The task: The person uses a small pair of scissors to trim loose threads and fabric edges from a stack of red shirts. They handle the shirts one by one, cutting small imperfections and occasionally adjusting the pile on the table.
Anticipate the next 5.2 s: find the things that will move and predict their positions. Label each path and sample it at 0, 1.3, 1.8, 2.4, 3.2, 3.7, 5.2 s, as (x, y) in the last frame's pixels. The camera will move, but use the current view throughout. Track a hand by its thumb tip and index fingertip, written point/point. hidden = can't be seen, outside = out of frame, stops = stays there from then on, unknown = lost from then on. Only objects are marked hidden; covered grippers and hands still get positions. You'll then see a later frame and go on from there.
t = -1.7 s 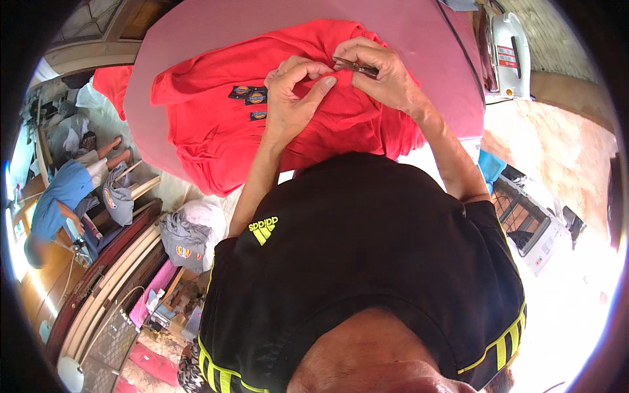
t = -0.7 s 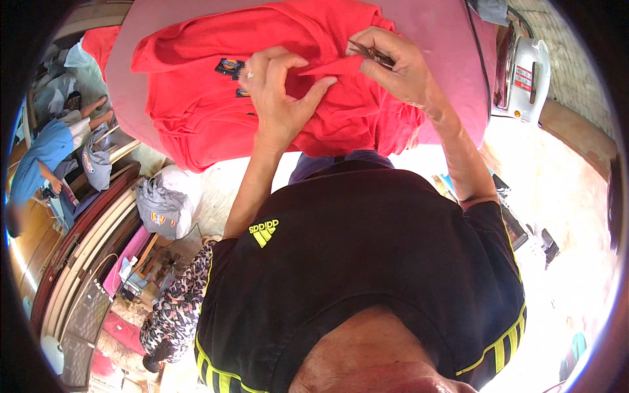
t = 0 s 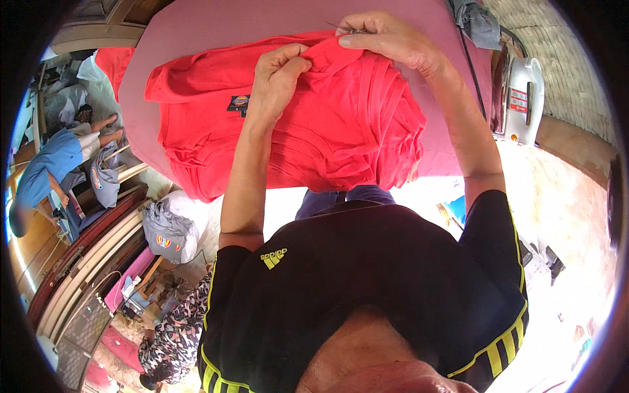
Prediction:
small metal thread scissors: (346, 30) (392, 111) (332, 77) (354, 131) (354, 132) (353, 126) (278, 88)
stack of red shirts: (295, 106) (296, 122) (274, 120) (283, 123) (286, 121) (272, 119) (252, 113)
left hand: (307, 63)/(317, 62) (301, 112)/(307, 94) (312, 111)/(317, 93) (299, 124)/(303, 118) (305, 124)/(302, 121) (323, 125)/(318, 117) (228, 98)/(237, 86)
right hand: (341, 43)/(338, 44) (363, 116)/(370, 88) (339, 88)/(306, 65) (365, 125)/(342, 118) (366, 126)/(342, 119) (359, 123)/(339, 113) (261, 103)/(263, 82)

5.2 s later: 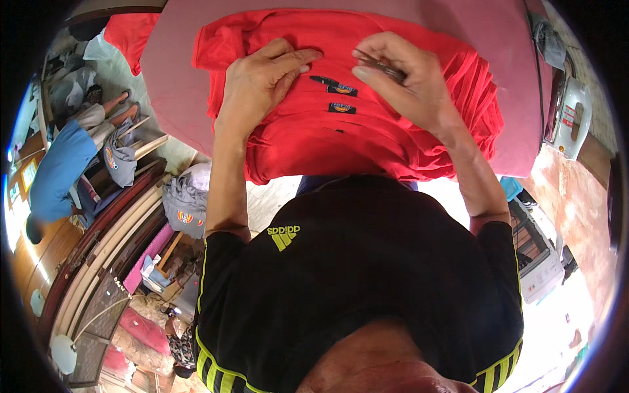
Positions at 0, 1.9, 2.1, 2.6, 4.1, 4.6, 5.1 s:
small metal thread scissors: (380, 67) (342, 72) (341, 68) (332, 67) (382, 128) (407, 136) (421, 118)
left hand: (301, 67)/(315, 55) (287, 56)/(293, 50) (287, 58)/(298, 48) (287, 58)/(293, 50) (258, 106)/(255, 98) (289, 97)/(286, 91) (244, 62)/(224, 71)
right hand: (357, 80)/(361, 56) (342, 79)/(346, 68) (342, 75)/(344, 65) (336, 74)/(339, 62) (374, 127)/(376, 116) (396, 132)/(398, 120) (413, 117)/(414, 111)

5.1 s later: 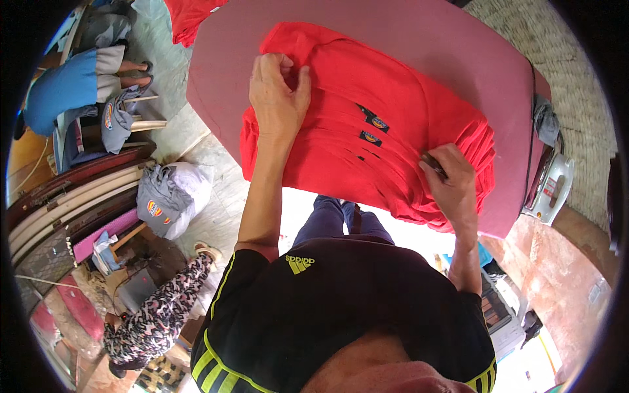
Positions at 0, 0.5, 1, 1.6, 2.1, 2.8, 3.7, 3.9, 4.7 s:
small metal thread scissors: (433, 165) (452, 174) (442, 187) (518, 152) (518, 146) stops
stack of red shirts: (362, 123) (373, 130) (367, 137) stops
left hand: (308, 67)/(289, 65) (278, 70)/(271, 63) (270, 103)/(259, 78) (275, 75)/(263, 60) (346, 87)/(350, 74) (226, 147)/(217, 137) (200, 156)/(200, 150) (198, 159)/(179, 160) (227, 98)/(219, 91)
right hand: (426, 163)/(430, 158) (439, 181)/(442, 172) (432, 191)/(436, 184) (514, 149)/(524, 145) (487, 105)/(494, 92) (442, 233)/(454, 217) (437, 217)/(450, 187) (439, 219)/(449, 189) unknown

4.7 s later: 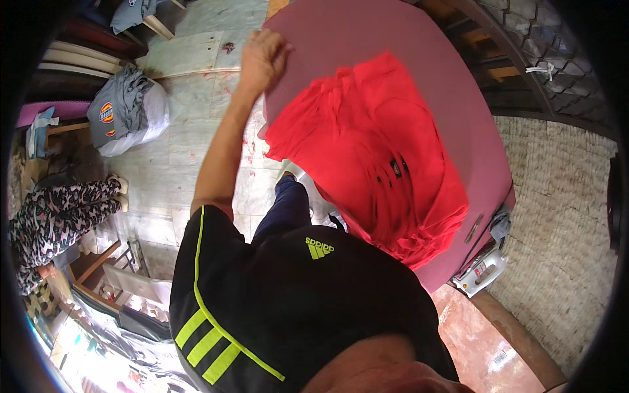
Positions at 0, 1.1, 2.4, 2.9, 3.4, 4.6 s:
left hand: (286, 51)/(286, 40) (244, 11)/outside (333, 58)/(352, 39) (219, 23)/(216, 1) (200, 22)/(197, 8) (279, 25)/(286, 14)

